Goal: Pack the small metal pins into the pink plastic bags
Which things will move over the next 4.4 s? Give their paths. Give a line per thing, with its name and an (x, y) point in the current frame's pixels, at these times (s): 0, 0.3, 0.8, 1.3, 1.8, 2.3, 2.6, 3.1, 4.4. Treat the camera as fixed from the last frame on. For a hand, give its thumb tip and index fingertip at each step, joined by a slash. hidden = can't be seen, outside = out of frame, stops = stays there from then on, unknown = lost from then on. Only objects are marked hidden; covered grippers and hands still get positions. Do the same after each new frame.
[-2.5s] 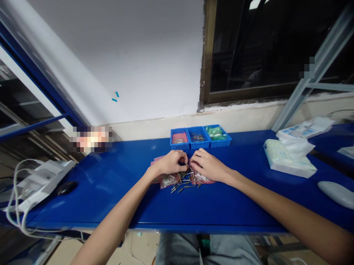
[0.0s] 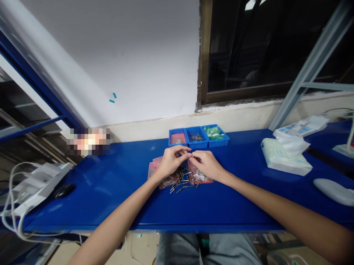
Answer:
pink plastic bag of small parts: (169, 180) (169, 180) (169, 180) (169, 180) (167, 176) (168, 171) (173, 161) (175, 148) (197, 151)
left hand: (192, 154)/(191, 151) (189, 155)/(193, 154) (188, 154)/(189, 151) (182, 152)/(185, 148) (169, 165)/(167, 160) (168, 163)/(169, 160) (173, 152)/(176, 148) (172, 140)/(171, 135) (191, 161)/(196, 147)
right hand: (191, 157)/(193, 164) (193, 156)/(195, 164) (192, 155)/(190, 157) (198, 141)/(198, 142) (190, 167)/(186, 166) (186, 181)/(179, 172) (186, 182)/(175, 170) (190, 166)/(182, 156) (193, 154)/(193, 146)

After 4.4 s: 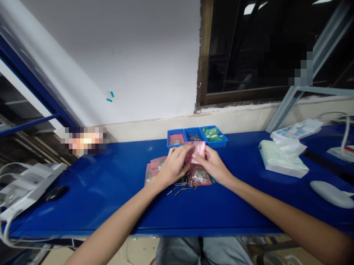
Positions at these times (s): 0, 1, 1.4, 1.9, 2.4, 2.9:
pink plastic bag of small parts: (196, 152) (192, 152) (192, 151) (195, 150) (182, 149) (177, 136)
left hand: (189, 163)/(195, 148) (187, 153)/(183, 142) (187, 153)/(181, 144) (195, 165)/(197, 151) (184, 151)/(185, 140) (175, 131)/(174, 129)
right hand: (192, 155)/(192, 147) (195, 153)/(199, 149) (194, 154)/(193, 148) (195, 154)/(193, 147) (194, 154)/(192, 153) (184, 135)/(179, 130)

